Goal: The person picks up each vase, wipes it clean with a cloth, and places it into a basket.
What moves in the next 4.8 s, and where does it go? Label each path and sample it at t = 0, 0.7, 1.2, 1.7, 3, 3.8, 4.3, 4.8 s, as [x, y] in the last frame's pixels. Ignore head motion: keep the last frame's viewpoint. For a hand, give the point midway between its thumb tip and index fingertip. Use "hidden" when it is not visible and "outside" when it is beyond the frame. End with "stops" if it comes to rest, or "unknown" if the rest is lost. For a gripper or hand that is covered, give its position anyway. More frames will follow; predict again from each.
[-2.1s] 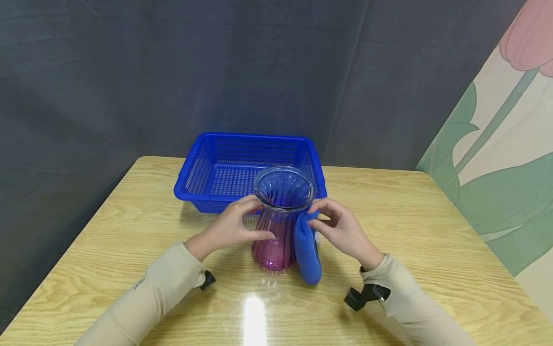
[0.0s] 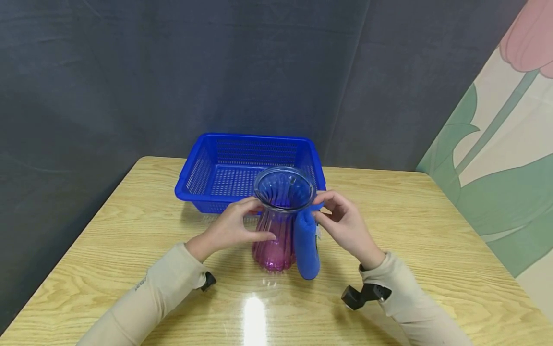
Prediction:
left hand: [278, 222] [279, 223] [278, 223] [279, 223] [279, 222] [279, 222] [278, 220] [277, 211]
right hand: [319, 210] [314, 221] [315, 225] [316, 220] [330, 200] [316, 214] [314, 223] [314, 225]

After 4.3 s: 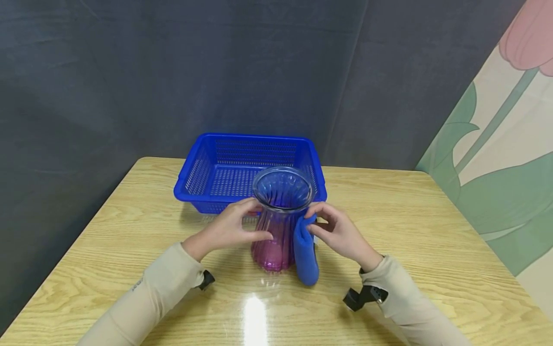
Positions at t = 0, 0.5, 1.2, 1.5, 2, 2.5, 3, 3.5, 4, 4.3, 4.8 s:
right hand: [314, 223] [313, 225] [315, 224] [315, 220] [317, 211] [325, 204] [324, 206] [320, 208] [316, 213] [316, 218] [314, 224]

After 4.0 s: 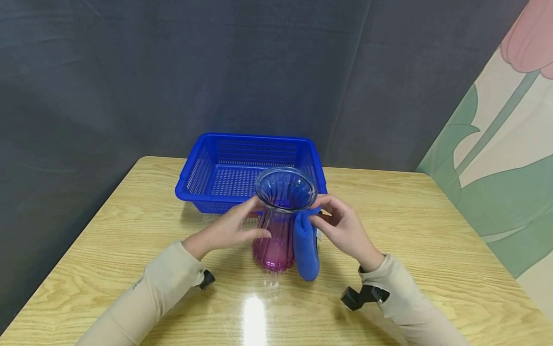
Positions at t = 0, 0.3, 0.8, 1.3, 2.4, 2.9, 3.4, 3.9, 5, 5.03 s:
right hand: [317, 213] [316, 218] [315, 225] [315, 226] [317, 214] [322, 207] [328, 203] [321, 207] [315, 225] [315, 225]

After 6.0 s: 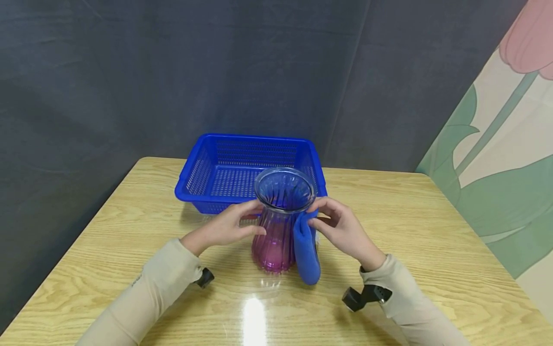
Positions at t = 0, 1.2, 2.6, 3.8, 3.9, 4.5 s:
blue cloth: [306, 248] [313, 237] [305, 244] [305, 250] stops
right hand: [316, 218] [330, 200] [316, 212] [315, 224] stops

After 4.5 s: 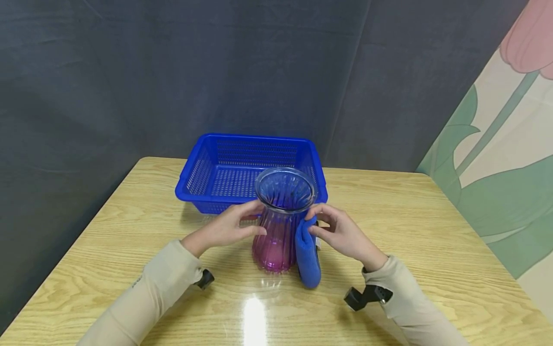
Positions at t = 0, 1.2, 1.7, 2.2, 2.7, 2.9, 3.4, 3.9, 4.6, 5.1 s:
right hand: [314, 226] [318, 214] [326, 206] [320, 209] [316, 218] [315, 222] [316, 226] [314, 227] [315, 224] [316, 215]

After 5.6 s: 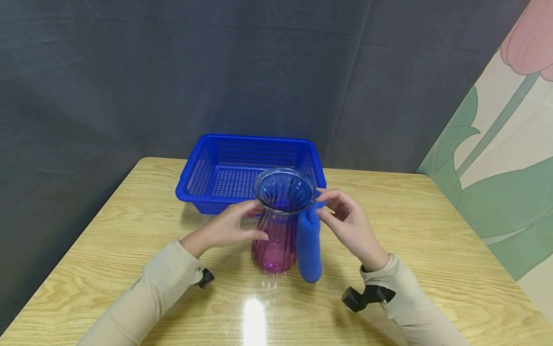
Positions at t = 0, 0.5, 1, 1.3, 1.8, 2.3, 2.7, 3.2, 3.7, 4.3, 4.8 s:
blue cloth: [308, 244] [306, 244] [303, 247] [303, 250] [304, 254] [305, 255] [305, 251] [305, 247] [308, 244] stops
right hand: [324, 207] [321, 208] [315, 214] [314, 220] [313, 226] [313, 226] [314, 220] [317, 213] [324, 206] stops

